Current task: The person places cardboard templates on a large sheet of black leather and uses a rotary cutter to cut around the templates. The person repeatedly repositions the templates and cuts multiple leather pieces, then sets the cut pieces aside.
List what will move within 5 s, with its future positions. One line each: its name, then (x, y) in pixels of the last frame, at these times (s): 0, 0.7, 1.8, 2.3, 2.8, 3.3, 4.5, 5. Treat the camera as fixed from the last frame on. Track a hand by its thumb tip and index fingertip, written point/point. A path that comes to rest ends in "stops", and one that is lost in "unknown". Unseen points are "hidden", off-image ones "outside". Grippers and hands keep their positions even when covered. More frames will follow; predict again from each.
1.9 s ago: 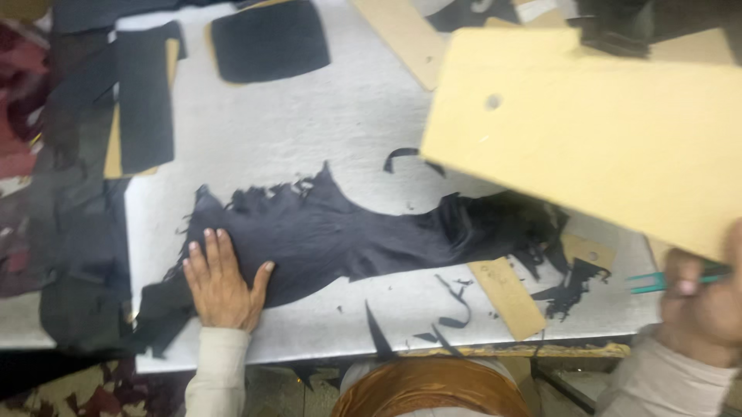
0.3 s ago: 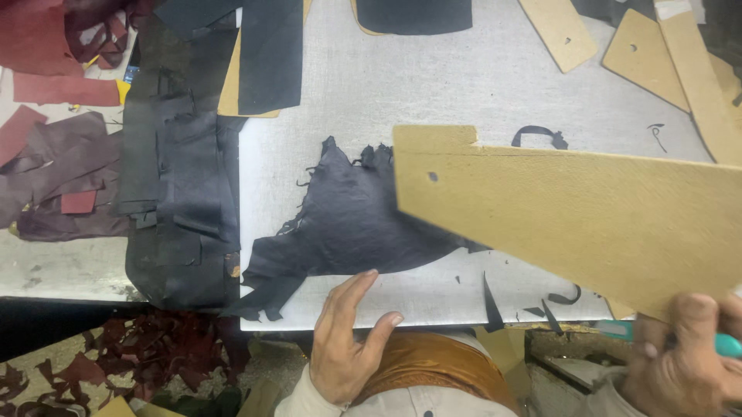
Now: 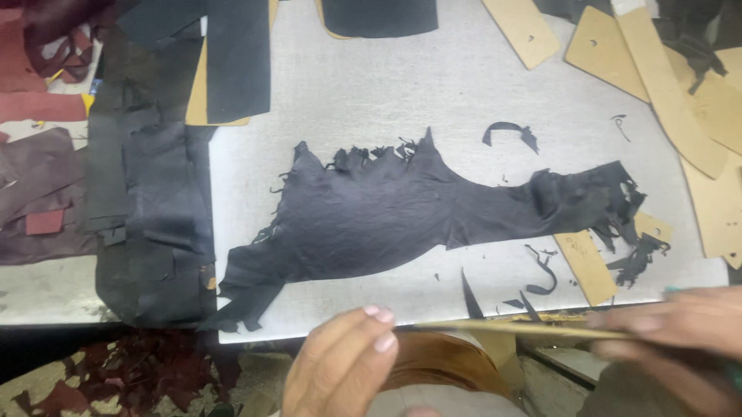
large tapered cardboard template: (522, 329) (355, 243) hidden (348, 232) (363, 224) (368, 237) (521, 104) (521, 104)
teal-handled cutter: (707, 303) (534, 259) (481, 250) (469, 266) (484, 274) (485, 256) (491, 137) outside
rounded matte black leather piece: (379, 16) (379, 16) (379, 16) (379, 16) (379, 16) (379, 16) (379, 16) outside
left hand: (417, 397)/(387, 335) (280, 265)/(278, 250) unknown
right hand: (623, 362)/(658, 349) (501, 248)/(511, 224) (421, 250)/(442, 197) (448, 258)/(459, 223) (458, 265)/(463, 237) (463, 250)/(459, 244) (469, 131)/(476, 114) outside

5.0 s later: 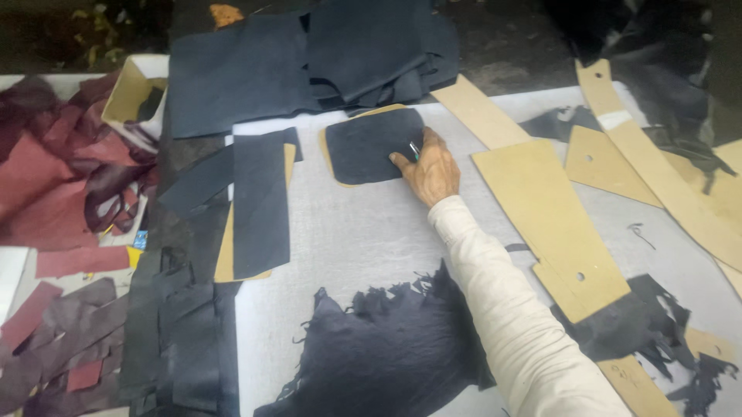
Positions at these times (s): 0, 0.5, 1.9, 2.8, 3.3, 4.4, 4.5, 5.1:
rounded rectangular cardboard template: (366, 146) (366, 146) (363, 367) (354, 366) (347, 359) (368, 366) stops
teal-handled cutter: (415, 151) (443, 172) outside outside outside (369, 312) (366, 303) (392, 310)
rounded matte black leather piece: (374, 146) (387, 149) (554, 245) stops
right hand: (397, 158)/(428, 130) (408, 162)/(416, 150) outside/(425, 402) outside outside (347, 326)/(337, 315) (332, 326)/(321, 316) (353, 324)/(336, 313)

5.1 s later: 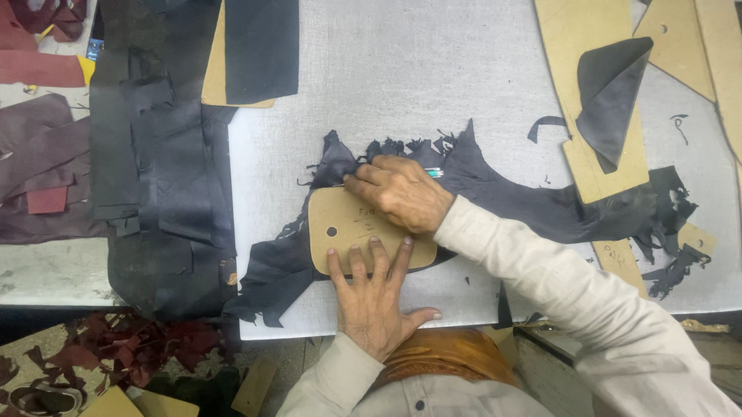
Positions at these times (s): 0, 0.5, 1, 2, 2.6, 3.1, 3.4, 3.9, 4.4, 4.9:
teal-handled cutter: (417, 174) (505, 189) (466, 214) hidden hidden (408, 332) (452, 280) (516, 260) (488, 194) (448, 233)
left hand: (439, 316)/(405, 239) (436, 318)/(420, 236) (414, 273)/(430, 229) (391, 218)/(451, 212) (368, 243)/(437, 217) (370, 251)/(437, 220) (373, 261)/(439, 221) (389, 241)/(440, 226) (384, 241)/(432, 224) (376, 248)/(436, 219)
right hand: (369, 188)/(350, 174) (459, 200)/(443, 180) (468, 229)/(467, 205) (314, 245)/(320, 238) (322, 304)/(323, 269) (353, 320)/(348, 287) (399, 304)/(388, 279) (470, 286)/(456, 268) (477, 246)/(462, 242) (378, 304)/(362, 283)

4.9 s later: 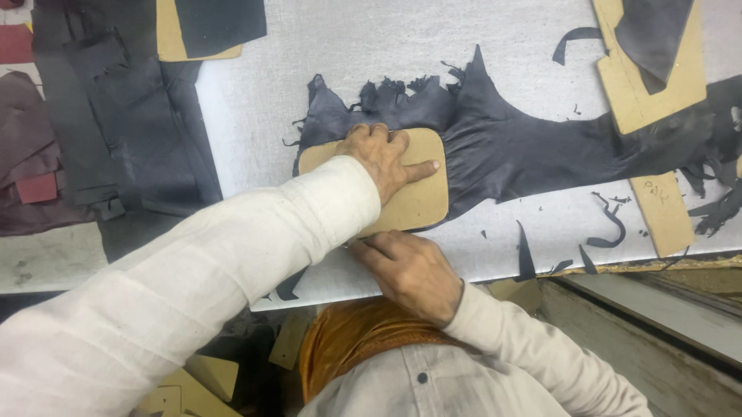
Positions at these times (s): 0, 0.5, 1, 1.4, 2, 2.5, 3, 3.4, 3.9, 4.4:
rounded rectangular cardboard template: (373, 185) (373, 185) (373, 185) (373, 185) (373, 185) (384, 190) (519, 179) (566, 119) stops
teal-handled cutter: (453, 180) (404, 234) (400, 233) (429, 227) (471, 218) (527, 238) (580, 257) (653, 173) (709, 72) (455, 206)
rounded matte black leather piece: (654, 37) (654, 37) (654, 37) (654, 37) (654, 37) (654, 37) (654, 37) (654, 37) outside (367, 259)
rounded glossy black leather piece: hidden hidden hidden hidden hidden hidden (386, 170) (320, 188) (327, 206) (322, 194)
ragged black leather offcut: hidden (277, 255) (257, 246) (246, 220) stops
left hand: (373, 204)/(439, 165) (281, 248)/(238, 215) (259, 237)/(236, 216) (346, 196)/(387, 155) (359, 201)/(393, 148) (357, 239)/(329, 194) (361, 198)/(310, 170) (291, 203)/(272, 216) (304, 237)/(258, 208) (256, 230)/(253, 202)
right hand: (379, 264)/(360, 244) (393, 237)/(395, 219) (390, 241)/(396, 217) (383, 261)/(361, 241) (427, 241)/(403, 225) (456, 215)/(481, 176) (560, 211)/(559, 206) (630, 149)/(666, 131) (690, 46)/(694, 40) (425, 195)/(415, 180)

